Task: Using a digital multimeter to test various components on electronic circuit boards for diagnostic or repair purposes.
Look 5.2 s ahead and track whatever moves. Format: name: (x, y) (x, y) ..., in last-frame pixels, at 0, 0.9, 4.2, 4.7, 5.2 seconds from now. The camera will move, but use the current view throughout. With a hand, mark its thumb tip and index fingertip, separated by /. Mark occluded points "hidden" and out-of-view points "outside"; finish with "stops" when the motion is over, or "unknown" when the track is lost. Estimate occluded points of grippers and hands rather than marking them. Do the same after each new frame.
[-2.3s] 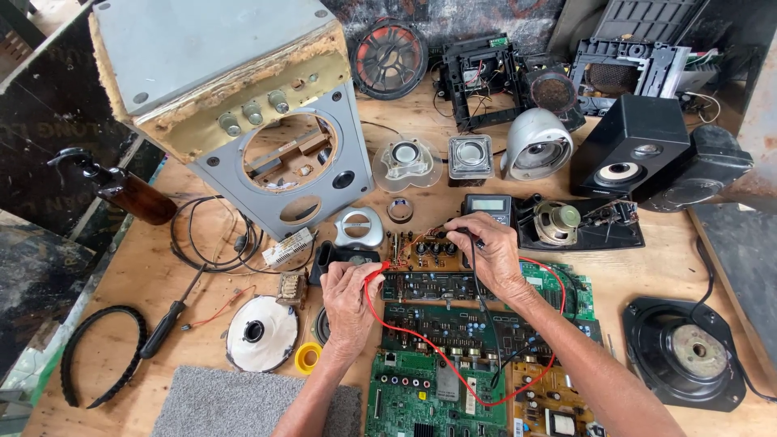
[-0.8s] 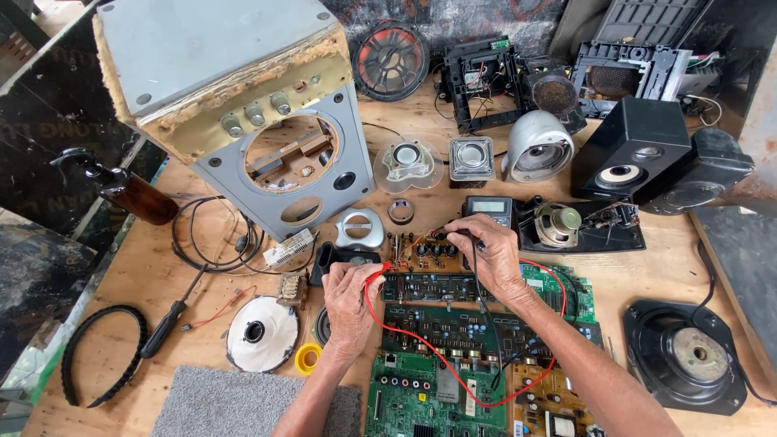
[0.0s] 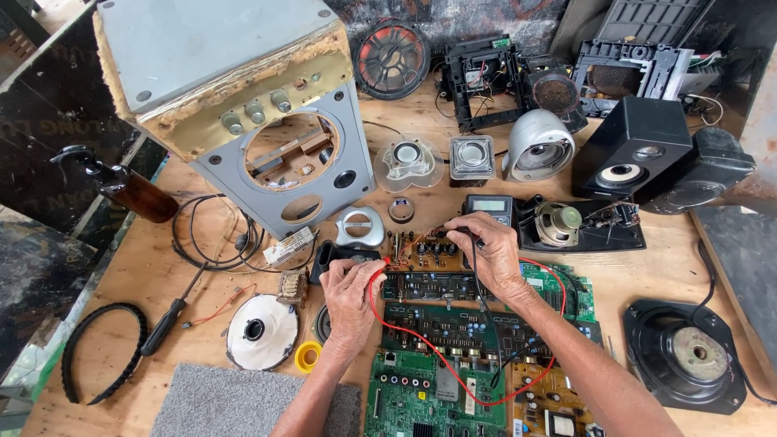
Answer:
red multimeter test probe: (380, 268) (380, 269) (345, 309) (367, 282) (370, 267)
black multimeter test probe: (458, 229) (454, 232) hidden (507, 267) (457, 231)
left hand: (385, 273)/(385, 262) (384, 274)/(386, 262) (352, 318)/(350, 308) (368, 286)/(371, 280) (377, 264)/(377, 260)
right hand: (451, 228)/(445, 223) (448, 233)/(442, 227) (543, 393)/(514, 386) (525, 310)/(503, 296) (455, 234)/(445, 228)

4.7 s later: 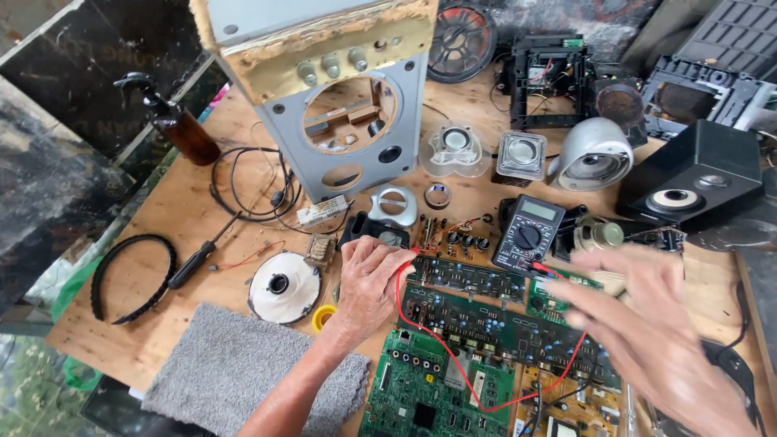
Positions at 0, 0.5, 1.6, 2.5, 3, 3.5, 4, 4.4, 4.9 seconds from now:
red multimeter test probe: (409, 257) (411, 244) (417, 236) stops
black multimeter test probe: (561, 268) (505, 225) (492, 225) stops
left hand: (410, 262)/(413, 256) (419, 243)/(419, 238) (423, 239)/(422, 236) (424, 240)/(423, 238) (424, 241)/(424, 237) (425, 243)/(423, 239) stops
right hand: (570, 315)/(552, 296) (503, 228)/(493, 220) (490, 223)/(480, 218) stops

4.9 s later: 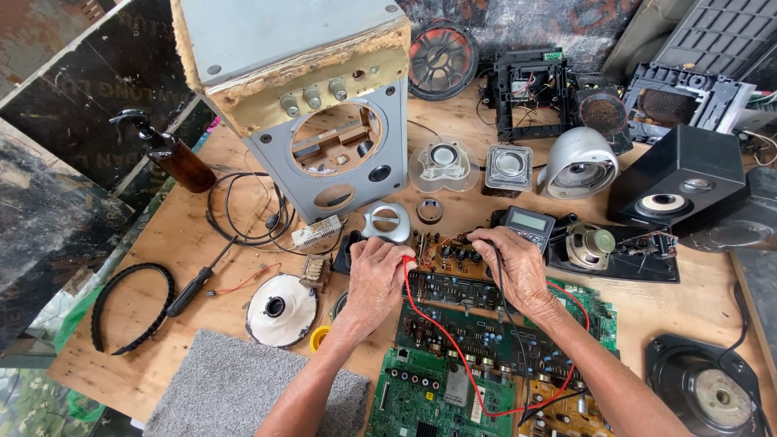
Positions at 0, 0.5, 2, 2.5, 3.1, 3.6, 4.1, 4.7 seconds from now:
red multimeter test probe: (408, 259) (410, 260) (410, 261) (418, 263) (417, 263) (416, 263) (420, 265) (424, 269)
black multimeter test probe: (480, 239) (479, 239) (484, 243) (473, 258) (455, 259) (457, 259) (481, 263) (620, 326)
left hand: (414, 262)/(412, 261) (417, 264)/(415, 261) (419, 263)/(415, 261) (423, 265)/(421, 263) (424, 266)/(421, 262) (424, 266)/(421, 263) (427, 269)/(423, 265) (431, 272)/(428, 268)
right hand: (480, 239)/(470, 234) (478, 240)/(469, 236) (483, 244)/(474, 238) (470, 260)/(460, 256) (455, 258)/(445, 257) (456, 259)/(446, 256) (476, 265)/(468, 260) (607, 321)/(604, 309)

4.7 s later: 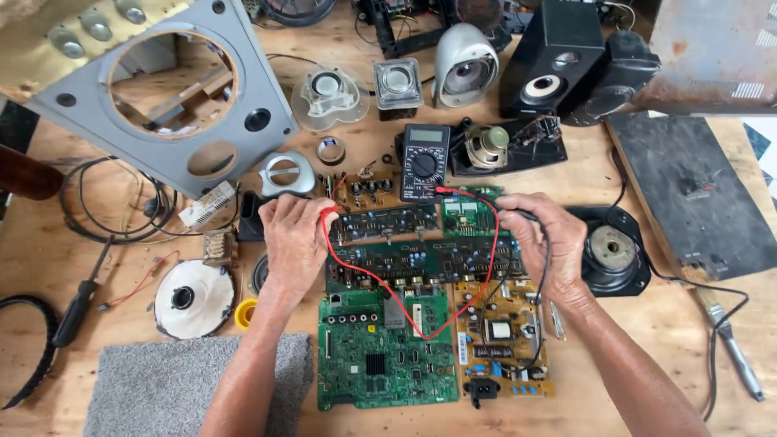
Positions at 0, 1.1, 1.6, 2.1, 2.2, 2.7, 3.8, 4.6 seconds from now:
black multimeter test probe: (515, 211) (487, 206) (486, 203) (479, 204) stops
right hand: (504, 210)/(499, 200) (479, 207)/(474, 198) (482, 201)/(477, 196) (473, 202)/(466, 195) stops

